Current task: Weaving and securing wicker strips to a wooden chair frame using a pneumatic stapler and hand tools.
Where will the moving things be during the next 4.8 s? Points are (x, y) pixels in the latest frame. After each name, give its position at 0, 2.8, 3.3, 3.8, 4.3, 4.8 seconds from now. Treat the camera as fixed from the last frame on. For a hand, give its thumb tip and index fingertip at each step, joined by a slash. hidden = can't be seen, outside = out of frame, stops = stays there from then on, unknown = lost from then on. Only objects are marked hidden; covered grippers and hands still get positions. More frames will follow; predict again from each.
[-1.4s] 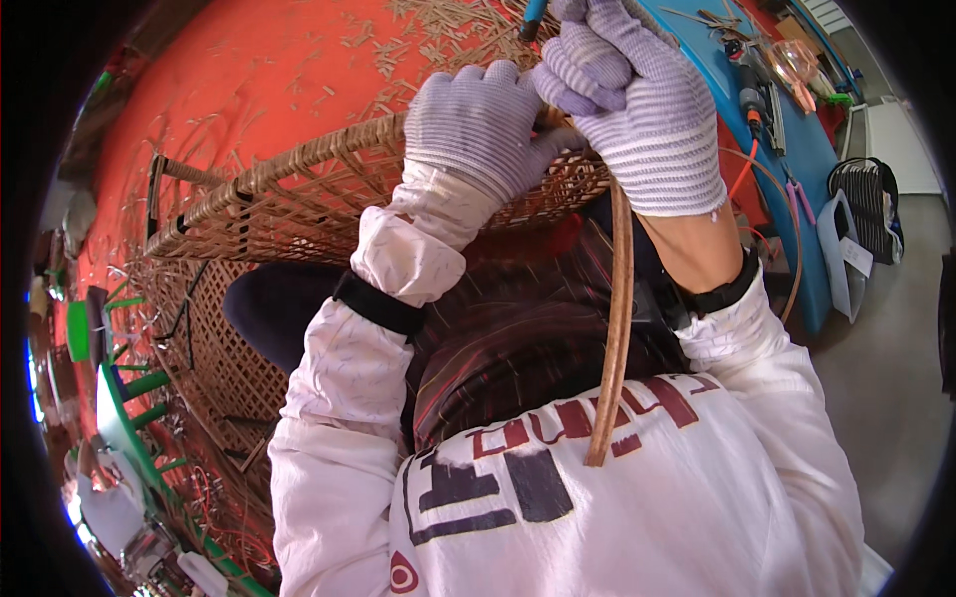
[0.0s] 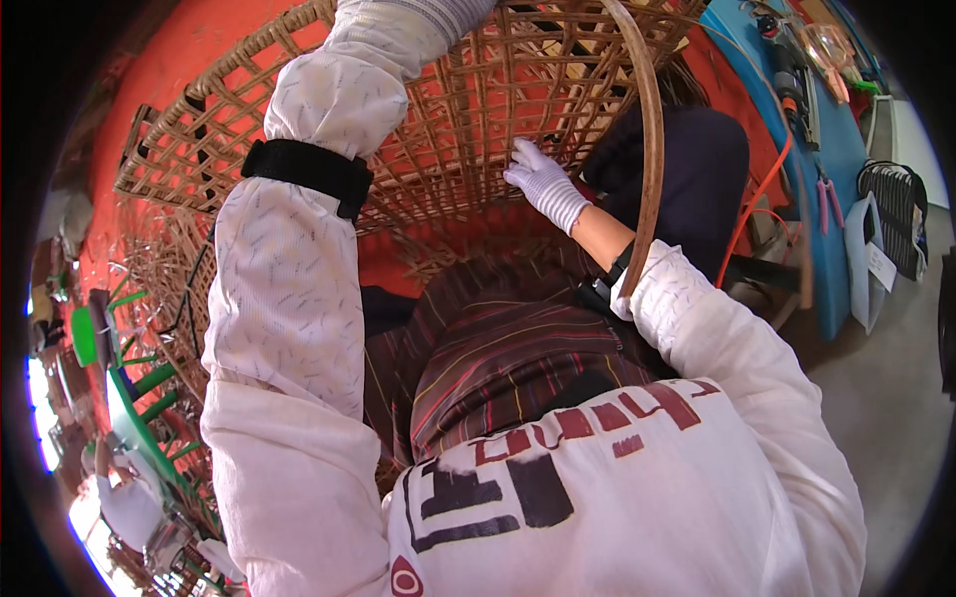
woven wicker chair frame: (441, 119) (443, 136) (442, 117) (456, 114) (299, 184) (347, 198)
brown wicker strip: (651, 134) (651, 134) (651, 134) (651, 134) (542, 236) (625, 195)
right hand: (504, 172)/(511, 143) (507, 204)/(512, 196) (511, 185)/(510, 183) (548, 155)/(532, 136) (561, 69)/(554, 24) (658, 94)/(664, 87)

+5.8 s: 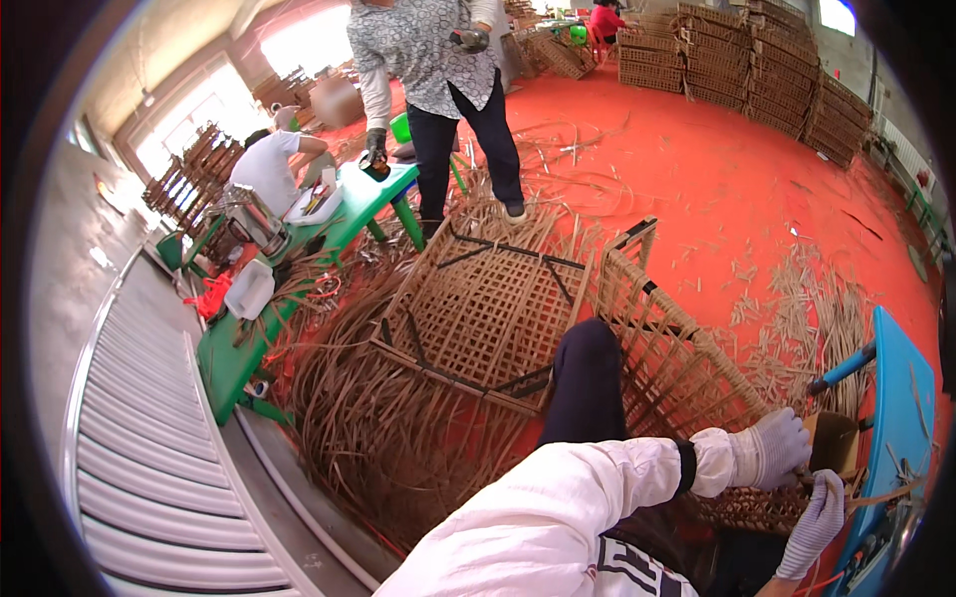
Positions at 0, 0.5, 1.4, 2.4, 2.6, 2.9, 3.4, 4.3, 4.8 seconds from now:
woven wicker chair frame: (687, 381) (681, 386) (722, 399) (716, 404) (718, 404) (718, 407) (720, 417) (736, 406) (735, 404)
brown wicker strip: (874, 497) (876, 495) (707, 569) (875, 406) (876, 402) (873, 512) (872, 458) (732, 439) (722, 440)
left hand: (787, 486)/(790, 458) (792, 484)/(788, 457) (774, 474)/(790, 450) (783, 481)/(786, 448) (783, 477)/(787, 448) (785, 479)/(787, 449) (788, 478)/(807, 457) (782, 466)/(798, 449) (781, 467)/(800, 451)
right hand: (819, 484)/(822, 479) (815, 481)/(818, 474) (810, 472)/(814, 463) (866, 440)/(846, 441) (868, 433)/(849, 434) (854, 396)/(840, 403) (815, 389)/(800, 399) (787, 481)/(778, 473) (784, 474)/(773, 468)

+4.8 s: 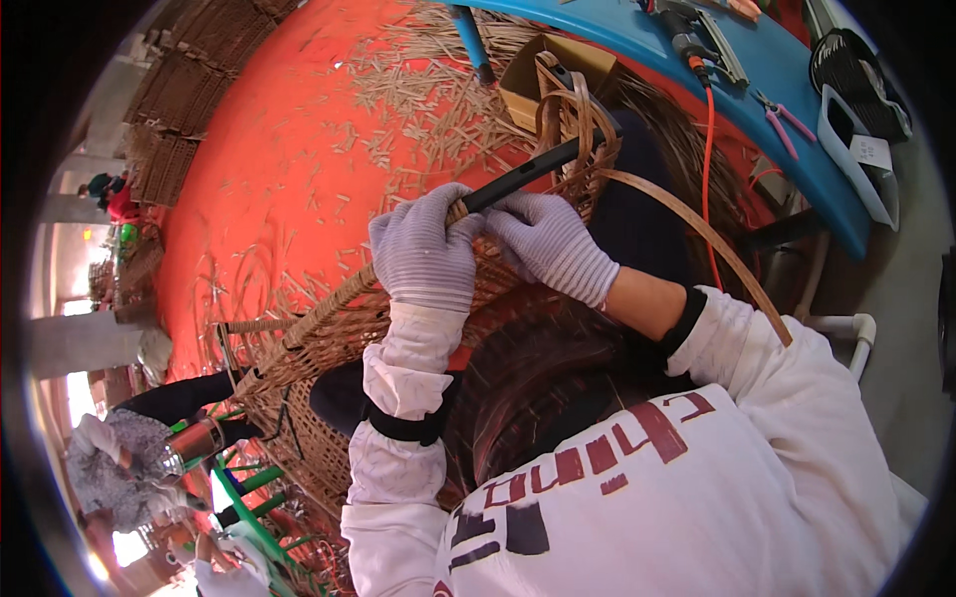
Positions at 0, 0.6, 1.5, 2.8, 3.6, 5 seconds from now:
woven wicker chair frame: (351, 321) (350, 327) (369, 313) (368, 298) (365, 298) (331, 339)
brown wicker strip: (485, 224) (525, 297) (413, 123) (541, 208) (449, 122) (493, 201)
left hand: (475, 220)/(458, 190) (483, 216)/(472, 186) (499, 207)/(470, 181) (490, 195)/(477, 180) (499, 195)/(472, 164) (483, 201)/(485, 182)
right hand: (486, 218)/(478, 229) (501, 209)/(517, 250) (451, 164)/(472, 160) (498, 178)/(482, 153) (459, 154)/(487, 144) (506, 203)/(513, 210)

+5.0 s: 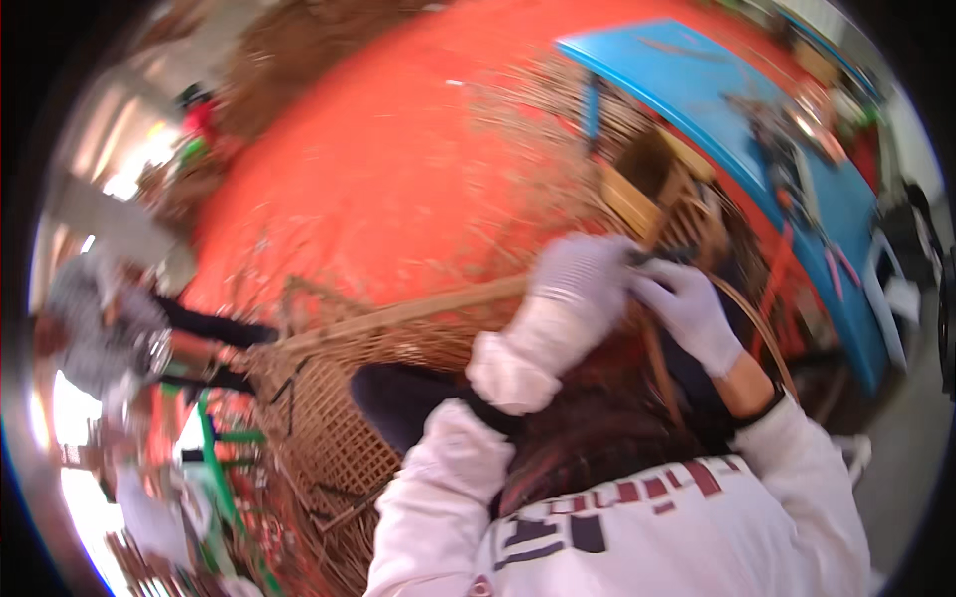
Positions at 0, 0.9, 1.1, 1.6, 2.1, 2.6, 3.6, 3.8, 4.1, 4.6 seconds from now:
woven wicker chair frame: (441, 328) (594, 299) (594, 298) (515, 298) (595, 292) (597, 298) (606, 279) (610, 287) (612, 309) (600, 323)
gray pneumatic stapler: (780, 157) (780, 157) (780, 157) (780, 157) (780, 157) (780, 157) (795, 164) (824, 163) (864, 210) (733, 256)
brown wicker strip: (635, 276) (651, 286) (652, 285) (645, 268) (626, 215) (633, 224) (625, 233) (631, 241) (647, 238) (648, 220)
left hand: (629, 272)/(635, 258) (585, 237)/(607, 213) (582, 232)/(599, 206) (635, 276)/(647, 254) (643, 230)/(633, 228) (646, 231)/(634, 235) (637, 243)/(618, 254) (643, 242)/(630, 254) (653, 239)/(635, 242) (657, 230)/(641, 233)
right hand: (645, 282)/(642, 289) (659, 290)/(654, 317) (661, 289)/(656, 318) (662, 272)/(653, 298) (674, 267)/(671, 267) (643, 296)/(653, 273) (794, 175)/(808, 167) (829, 157)/(831, 159) (885, 211)/(857, 216) (738, 290)/(755, 317)

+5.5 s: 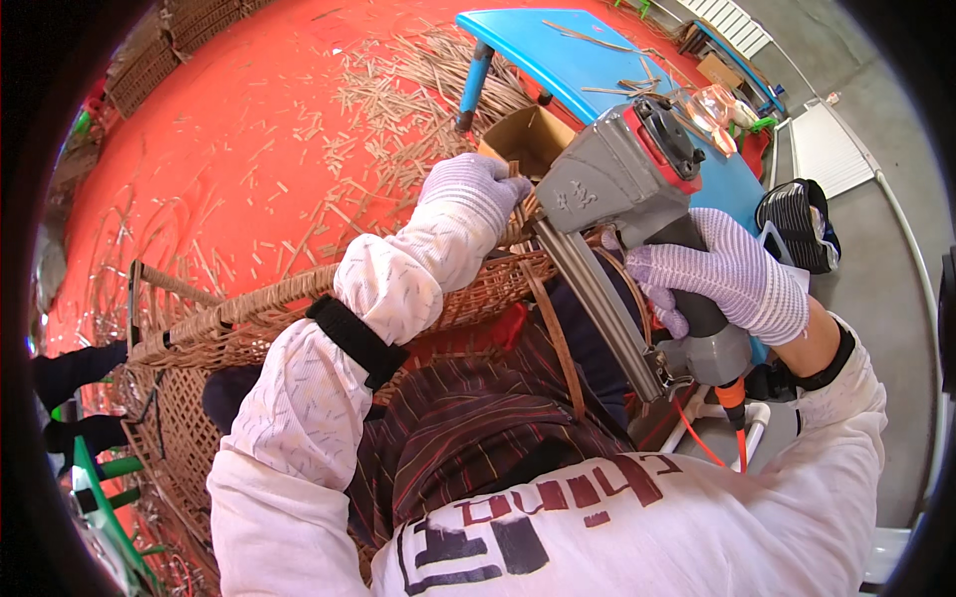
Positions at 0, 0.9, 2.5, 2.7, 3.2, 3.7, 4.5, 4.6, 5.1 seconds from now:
woven wicker chair frame: (456, 298) (440, 292) (452, 308) (446, 305) (443, 307) (447, 300) (447, 300) (452, 303) (331, 327)
gray pneumatic stapler: (635, 216) (712, 182) (679, 134) stops
pink-handled cutting pliers: hidden hidden (570, 262) (568, 258) (561, 254) (731, 214) (734, 263) stops
brown wicker strip: (514, 176) (488, 194) (494, 231) (473, 221) (469, 224) hidden hidden hidden hidden
brown wicker strip: (559, 343) (559, 343) (559, 343) (559, 343) (559, 343) (559, 343) (548, 356) (562, 362) (710, 261)
left hand: (528, 184)/(505, 193) (501, 200)/(474, 219) (523, 235)/(519, 218) (524, 233)/(520, 215) (523, 229)/(520, 214) (503, 175)/(494, 159) (467, 219)/(460, 222) (481, 237)/(469, 238) (489, 242)/(467, 248)
right hand: (634, 254)/(654, 287) (699, 198)/(704, 202) (610, 282)/(596, 226) (604, 274)/(588, 225) (589, 264)/(564, 227) (719, 217)/(730, 202) (545, 316)/(525, 300) (545, 301)/(530, 285) (568, 228)/(562, 212)

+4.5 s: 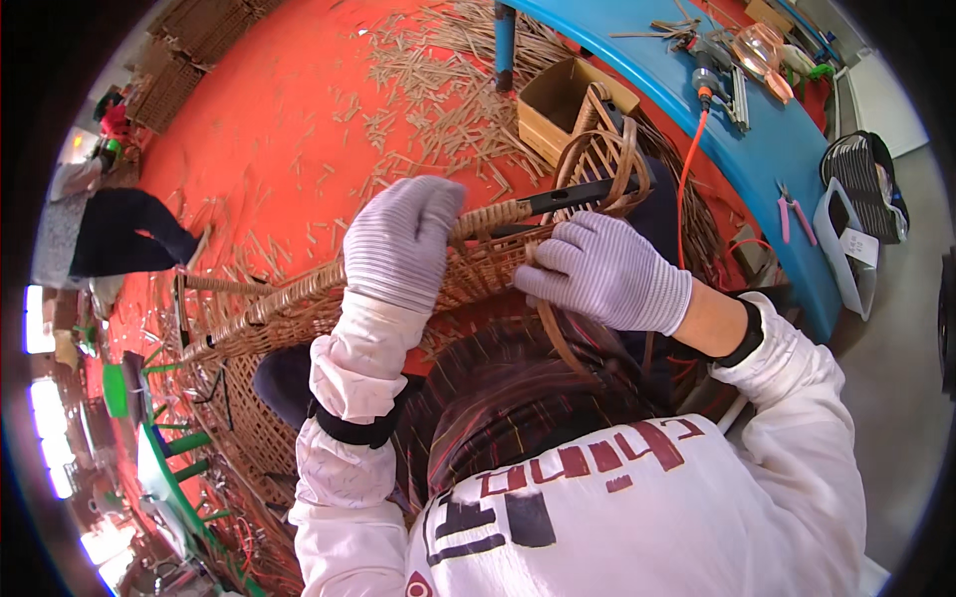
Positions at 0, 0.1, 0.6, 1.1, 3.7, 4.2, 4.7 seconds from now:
woven wicker chair frame: (456, 276) (466, 274) (351, 307) (360, 303) (449, 233) (441, 219) (443, 221)
brown wicker strip: (553, 328) (562, 337) (726, 216) (592, 306) hidden hidden (477, 141)
left hand: (454, 191)/(453, 194) (471, 207)/(463, 209) (483, 210)/(465, 219) (536, 241)/(506, 212) unknown
right hand: (555, 284)/(532, 268) (551, 268)/(531, 252) (561, 187)/(553, 169) (522, 176)/(521, 157) (512, 294)/(520, 281) (511, 263)/(514, 257) (511, 242)/(514, 231)

